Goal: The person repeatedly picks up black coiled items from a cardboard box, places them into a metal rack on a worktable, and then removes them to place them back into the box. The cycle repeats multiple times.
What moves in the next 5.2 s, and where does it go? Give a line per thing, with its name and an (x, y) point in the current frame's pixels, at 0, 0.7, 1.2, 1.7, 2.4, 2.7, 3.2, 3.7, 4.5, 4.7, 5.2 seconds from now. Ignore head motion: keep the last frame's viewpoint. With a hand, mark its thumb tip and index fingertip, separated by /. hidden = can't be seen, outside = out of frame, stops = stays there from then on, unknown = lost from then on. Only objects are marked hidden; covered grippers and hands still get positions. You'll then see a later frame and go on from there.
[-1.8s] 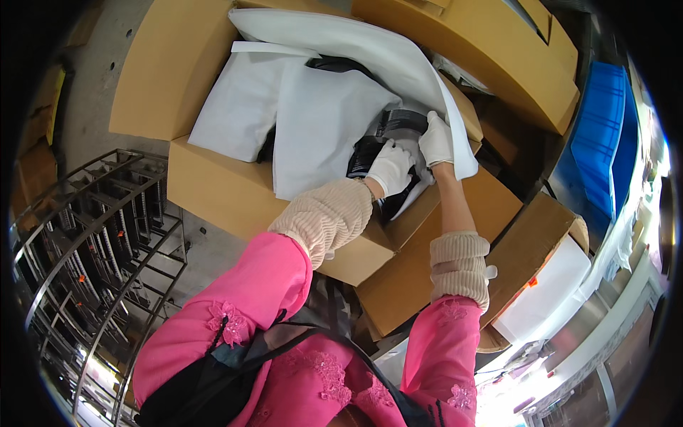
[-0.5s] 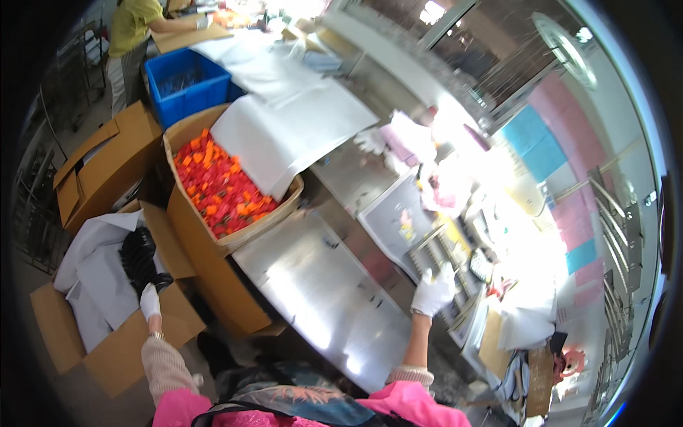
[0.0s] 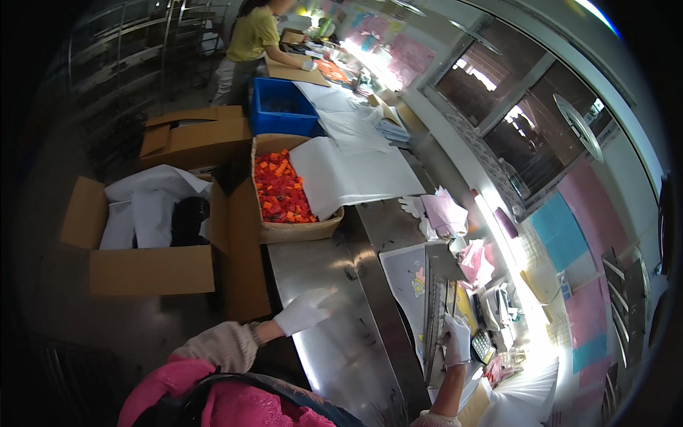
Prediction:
slotted metal rack: (443, 315) (440, 241) (556, 193) (574, 161) hidden hidden hidden hidden hidden hidden hidden
slotted metal rack: hidden hidden hidden hidden hidden hidden hidden (144, 373) (337, 355) (340, 345) (334, 360)
stack of curved black lenses: hidden hidden hidden hidden hidden hidden hidden (153, 369) (335, 373) (334, 360) (330, 364)
orange plastic clip: hidden hidden hidden hidden hidden hidden hidden (135, 364) (313, 338) (319, 329) (369, 349)
left hand: (331, 314)/(333, 290) (408, 234)/(401, 232) (387, 268)/(391, 259) (309, 334)/(314, 325) (209, 352)/(209, 352) (162, 399)/(164, 398) unknown
right hand: (445, 319)/(444, 329) (514, 249)/(533, 222) (610, 198)/(613, 195) (605, 166)/(608, 161) (179, 386)/(155, 373) (109, 414)/(94, 401) (108, 407)/(99, 402) outside/(219, 423) (342, 381)/(368, 355) (353, 368)/(376, 341) (345, 400)/(345, 403)

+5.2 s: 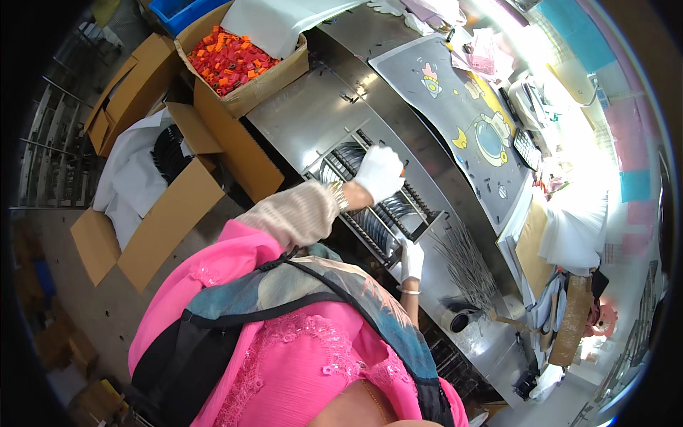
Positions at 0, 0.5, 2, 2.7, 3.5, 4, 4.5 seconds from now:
slotted metal rack: (371, 199) (359, 192) (372, 186) (376, 189) (382, 189) (388, 189) (400, 196)
stack of curved black lenses: (369, 205) (354, 195) (369, 192) (372, 195) (379, 195) (387, 197) (395, 204)
orange plastic clip: (402, 173) (317, 41) hidden hidden hidden hidden hidden
thin metal wire: hidden hidden hidden hidden (412, 290) (431, 298) (410, 279)
left hand: (401, 179)/(388, 176) (309, 43)/(326, 48) (372, 191)/(369, 187) (374, 195)/(375, 192) (380, 196)/(376, 190) (389, 191)/(385, 186) (386, 209)/(385, 210)
right hand: (400, 239)/(401, 243) (433, 221)/(418, 218) (398, 247)/(394, 254) (402, 244)/(401, 251) (401, 247)/(404, 253) (415, 256)/(412, 259) (427, 236)/(424, 237)

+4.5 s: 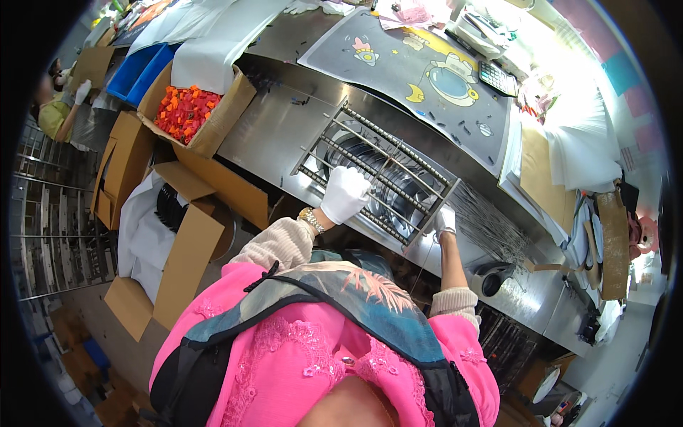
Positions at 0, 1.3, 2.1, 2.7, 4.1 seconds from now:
slotted metal rack: (377, 173) (381, 93) (430, 88) stops
stack of curved black lenses: (378, 185) (378, 185) (376, 184) (374, 184) (279, 129)
left hand: (366, 190)/(364, 192) (300, 127)/(301, 129) (329, 156)/(327, 161) (336, 159)/(336, 163) (390, 97)/(390, 82)
right hand: (430, 206)/(429, 207) (418, 146)/(415, 143) (417, 210)/(428, 213) (397, 203)/(400, 206) (444, 100)/(447, 90)

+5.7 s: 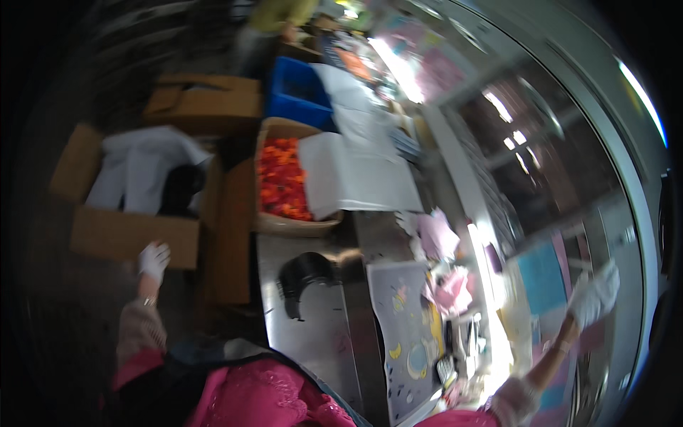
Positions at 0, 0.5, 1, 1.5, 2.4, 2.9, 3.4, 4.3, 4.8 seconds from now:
slotted metal rack: hidden hidden hidden (89, 341) (330, 390) (321, 384) (309, 385) (354, 395) (344, 392)
stack of curved black lenses: hidden hidden hidden (92, 355) (323, 393) (319, 389) (309, 390) (352, 402) (345, 399)
orange plastic clip: hidden hidden hidden (84, 321) (356, 385) (357, 296) (356, 209) hidden hidden
left hand: (151, 242)/(160, 239) (182, 331)/(182, 331) unknown
right hand: (595, 273)/(613, 259) (227, 330)/(223, 320) (150, 343)/(154, 337) (188, 324)/(190, 324) (355, 423)/(355, 420) (347, 418)/(338, 415) outside/(339, 426) outside (302, 425)/outside

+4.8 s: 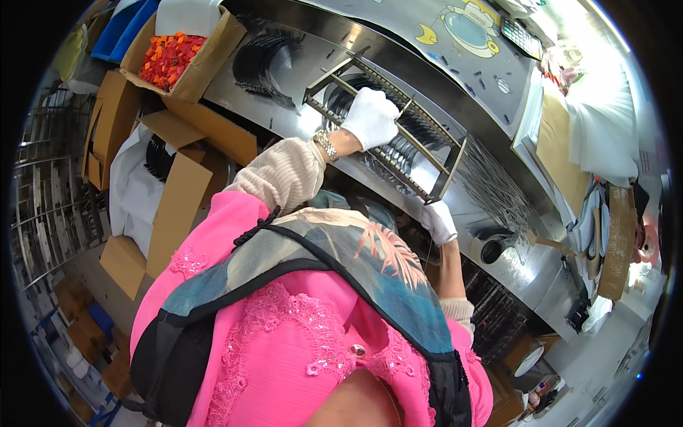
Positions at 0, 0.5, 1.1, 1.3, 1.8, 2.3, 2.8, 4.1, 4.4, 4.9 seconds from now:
slotted metal rack: (384, 126) (391, 128) (407, 105) (343, 96) (218, 174) (231, 191) (305, 46) hidden hidden hidden
stack of curved black lenses: (380, 135) (405, 142) (405, 142) (405, 142) (343, 105) (277, 78) (240, 69) (282, 49) (289, 82) (289, 82)
orange plastic clip: hidden hidden hidden hidden hidden hidden hidden hidden (230, 369) (226, 350)
thin metal wire: (431, 246) (456, 188) (505, 196) hidden hidden hidden hidden hidden hidden hidden
left hand: (391, 123)/(391, 119) (389, 131)/(386, 128) (396, 112)/(394, 111) (329, 99)/(322, 99) (214, 187)/(207, 192) (223, 208)/(219, 210) (276, 59)/(287, 66) (254, 159)/(256, 158) (254, 267)/(258, 264) (241, 353)/(241, 357)
right hand: (421, 200)/(422, 207) (455, 163)/(457, 170) (533, 190)/(525, 194) (528, 207)/(544, 214) (370, 99)/(352, 77) (302, 60)/(287, 49) outside (256, 133)/(249, 129) (261, 209)/(273, 205) (306, 270)/(305, 264)

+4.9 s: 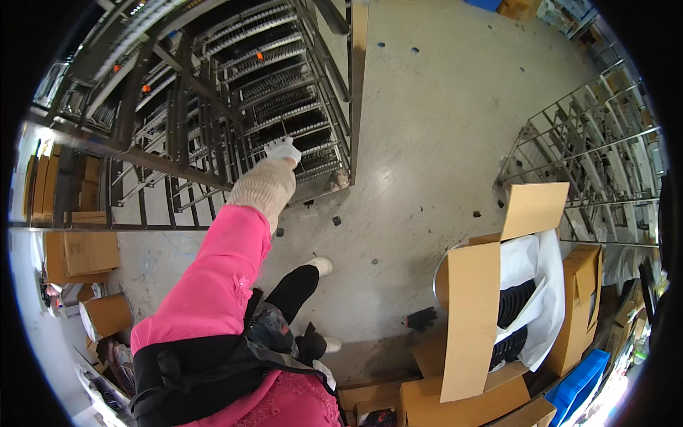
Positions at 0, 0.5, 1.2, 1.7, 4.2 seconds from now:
slotted metal rack: (286, 139) (341, 265) outside outside hidden
stack of curved black lenses: hidden (349, 264) outside outside hidden
orange plastic clip: (316, 226) (344, 268) outside outside hidden
left hand: (292, 149)/(288, 138) (345, 249)/(340, 253) outside unknown
right hand: (312, 377)/(316, 375) (320, 373)/(324, 368) outside outside unknown

